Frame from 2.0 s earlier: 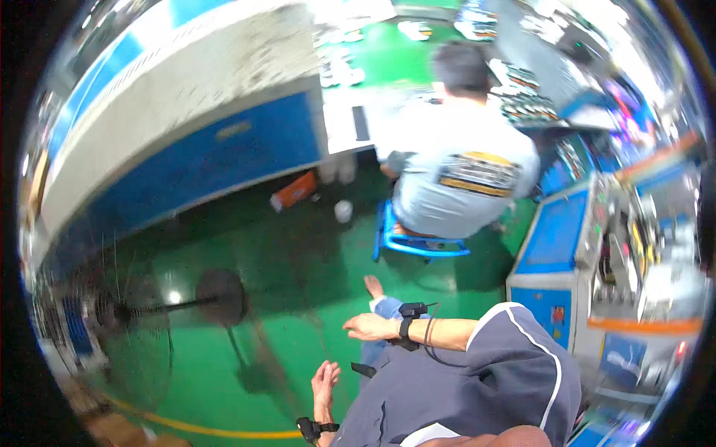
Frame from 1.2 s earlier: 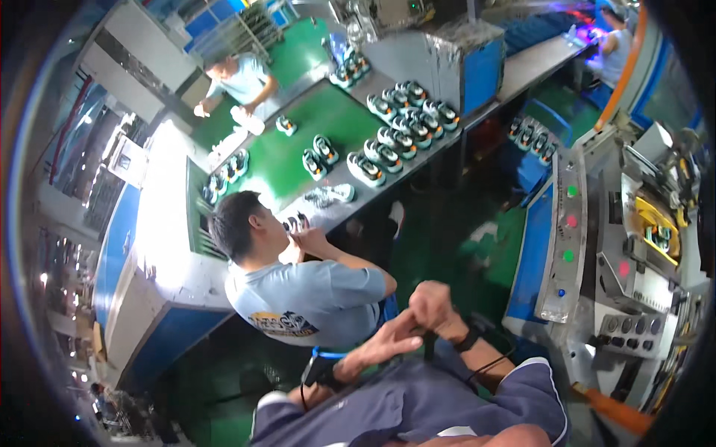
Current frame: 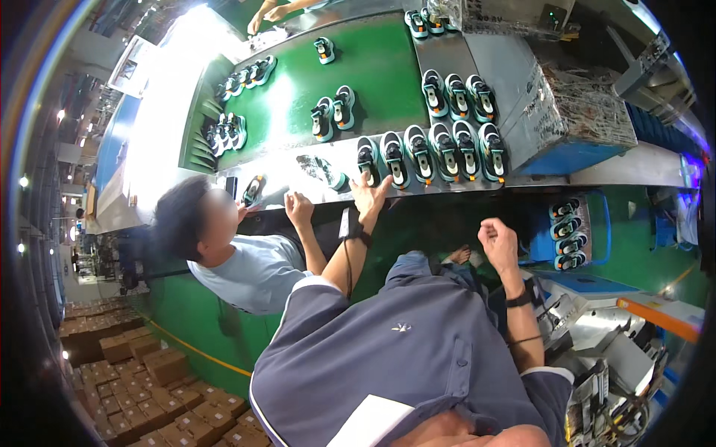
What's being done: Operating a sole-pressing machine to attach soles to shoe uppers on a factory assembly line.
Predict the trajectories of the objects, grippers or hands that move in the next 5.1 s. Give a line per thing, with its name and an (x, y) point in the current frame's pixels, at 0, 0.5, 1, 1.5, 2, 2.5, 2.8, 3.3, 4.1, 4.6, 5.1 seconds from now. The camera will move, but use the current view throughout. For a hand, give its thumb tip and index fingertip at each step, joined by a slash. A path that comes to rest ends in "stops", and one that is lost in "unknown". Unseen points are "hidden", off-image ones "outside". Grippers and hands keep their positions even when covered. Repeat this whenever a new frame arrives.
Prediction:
pair of black and teal sneakers: (380, 159) (380, 159) (375, 163) (368, 167) (354, 103) (351, 113) stops
pair of black and teal sneakers: (432, 153) (432, 153) (426, 149) (416, 156) (398, 102) (393, 102) (389, 107) stops
pair of black and teal sneakers: (566, 218) (566, 218) (566, 218) (566, 218) (566, 218) (566, 218) (566, 218) (566, 218) (565, 215) (528, 236) (405, 206)
black and teal sneaker: (571, 244) (571, 244) (571, 244) (571, 244) (571, 244) (571, 244) (571, 244) (571, 244) (575, 242) (546, 239) (457, 208)
black and teal sneaker: (572, 260) (572, 260) (572, 260) (572, 260) (572, 260) (572, 260) (572, 260) (572, 260) (577, 258) (554, 248) (472, 205)
left hand: (394, 180)/(368, 171) (403, 174)/(377, 160) (398, 183)/(380, 176) (376, 182)/(353, 174) (363, 118)/(357, 115) (364, 133)/(359, 120) (376, 143)/(373, 138) (550, 234)/(550, 214) (559, 234)/(558, 218) (533, 253)/(522, 236) (417, 220)/(408, 218)
right hand: (481, 231)/(485, 226) (446, 173)/(453, 145) (417, 172)/(432, 158) (423, 165)/(431, 161) (397, 105)/(410, 105) (388, 126)/(392, 105) (447, 204)/(444, 207) (557, 256)/(566, 264) (559, 246)/(564, 256) (541, 258)/(546, 260) (472, 227)/(473, 213)

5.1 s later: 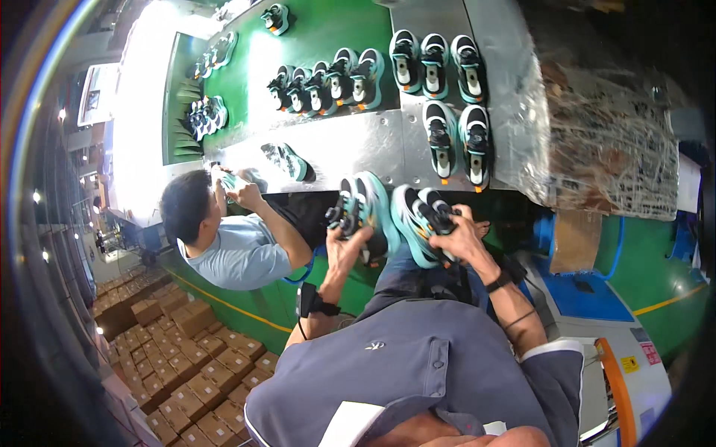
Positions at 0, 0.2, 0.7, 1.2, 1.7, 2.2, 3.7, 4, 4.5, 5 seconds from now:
pair of black and teal sneakers: (361, 210) (332, 178) (349, 146) (345, 160) stops
black and teal sneaker: (414, 223) (376, 171) (382, 138) stops
black and teal sneaker: (439, 215) (403, 161) (411, 132) (416, 143) stops
black and teal sneaker: hidden hidden hidden hidden hidden hidden (400, 423) (455, 426) (491, 394) (488, 412)
black and teal sneaker: hidden hidden hidden hidden hidden hidden (498, 433) (487, 436) (540, 380) (488, 324)
left hand: (367, 233)/(361, 226) (342, 193)/(334, 190) (367, 182)/(375, 166) unknown
right hand: (435, 241)/(443, 219) (395, 186)/(409, 169) (399, 170)/(404, 139) (627, 179)/(636, 165) (629, 154)/(636, 169) (632, 151)/(638, 164) outside outside (498, 431)/(492, 437) (502, 348)/(506, 346)

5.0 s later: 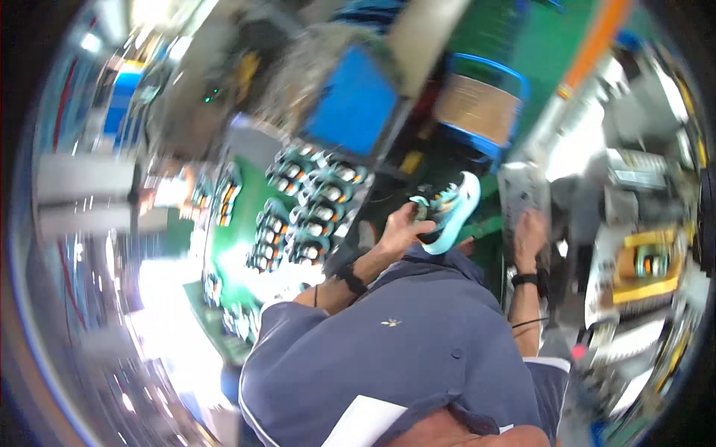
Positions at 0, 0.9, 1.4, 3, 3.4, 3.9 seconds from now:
black and teal sneaker: (651, 264) (651, 264) (651, 264) (651, 264) (639, 239) (594, 258)
black and teal sneaker: (447, 212) (245, 184) (231, 173) hidden hidden hidden
black and teal sneaker: outside outside outside (600, 287) hidden (681, 325)
left hand: (432, 226)/(429, 207) (258, 185)/(261, 188) (243, 171)/(234, 178) (575, 283)/(594, 253) (646, 279)/(654, 253) (630, 263)/(631, 258)
right hand: (526, 216)/(527, 212) (376, 36)/(379, 23) outside (577, 306)/(605, 305) (581, 398)/(588, 406) (660, 331)/(661, 344)

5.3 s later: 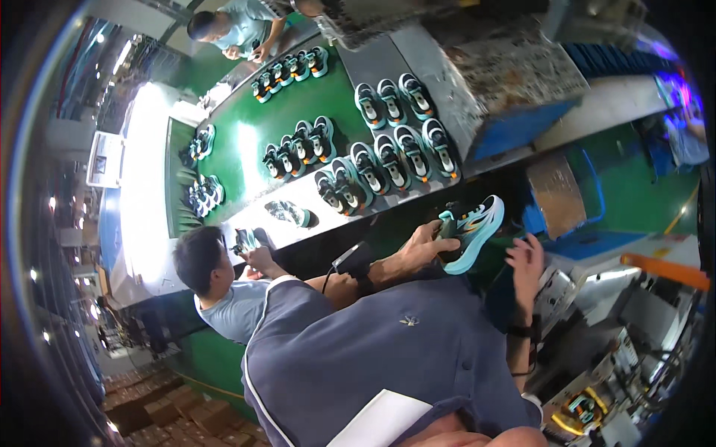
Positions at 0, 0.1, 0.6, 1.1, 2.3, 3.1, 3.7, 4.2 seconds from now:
pair of black and teal sneakers: (380, 104) (380, 104) (380, 104) (383, 99) (344, 130) stops
black and teal sneaker: (416, 96) (416, 96) (416, 96) (416, 96) (420, 103) (370, 102) stops
black and teal sneaker: (470, 234) (471, 218) (444, 146) (424, 108) (433, 109) (442, 129) (419, 99) (421, 96)
left hand: (457, 244)/(455, 235) (453, 243)/(447, 217) (389, 102)/(368, 92) (403, 105)/(386, 104) (432, 99)/(416, 87) (390, 103)/(379, 97) (425, 96)/(408, 89) (411, 144)/(401, 136)
right hand: (519, 249)/(524, 237) (487, 225)/(491, 214) (447, 179)/(469, 152) (424, 141)/(451, 118) (435, 121)/(451, 117) (446, 129)/(450, 133) (460, 143)/(454, 121) (513, 139)/(512, 129)

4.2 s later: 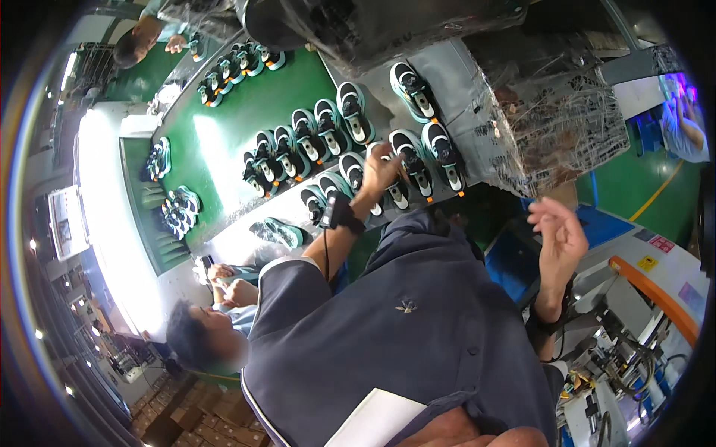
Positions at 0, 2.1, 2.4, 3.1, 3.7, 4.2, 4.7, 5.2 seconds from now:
black and teal sneaker: (355, 173) (355, 173) (355, 173) (355, 173) (355, 173) (355, 173) (351, 173) (323, 117)
black and teal sneaker: (412, 162) hidden hidden (629, 134) (623, 120) (622, 114) (619, 107) (615, 107)
black and teal sneaker: (443, 155) (443, 153) (444, 151) (414, 151) (389, 108) (378, 98) (383, 102) (383, 102)
left hand: (406, 156)/(391, 142) (450, 184)/(434, 167) (464, 166)/(432, 145) (431, 167)/(402, 153) (405, 121)/(383, 118) (405, 125)/(377, 111) (378, 187)/(353, 173) (352, 130)/(330, 118)

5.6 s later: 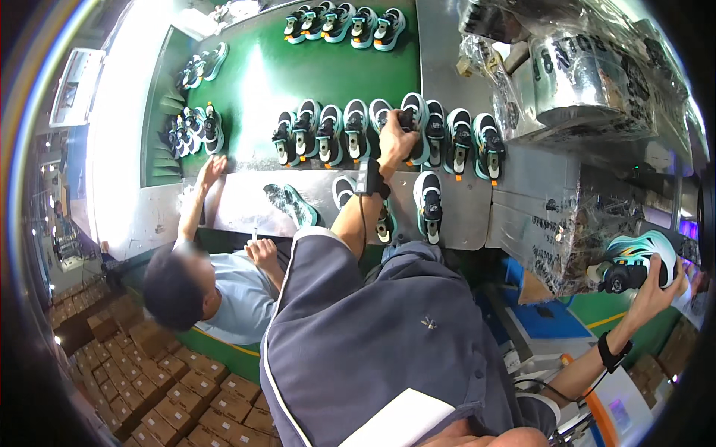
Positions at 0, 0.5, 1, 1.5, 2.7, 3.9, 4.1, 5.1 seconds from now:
black and teal sneaker: (638, 260) (637, 267) (636, 265) (638, 268) (635, 267) (636, 266) (635, 265) outside
left hand: (414, 132)/(399, 113) (402, 137)/(390, 125) (431, 132)/(439, 122) (433, 125)/(441, 119) (470, 158)/(458, 129) (462, 143)/(468, 132) (473, 166)/(475, 139) outside
right hand: (661, 255)/(676, 256) (658, 267)/(670, 265) (658, 261)/(671, 257) (659, 264)/(672, 261) (655, 263)/(668, 263) (655, 261)/(669, 258) (654, 266)/(667, 268) outside

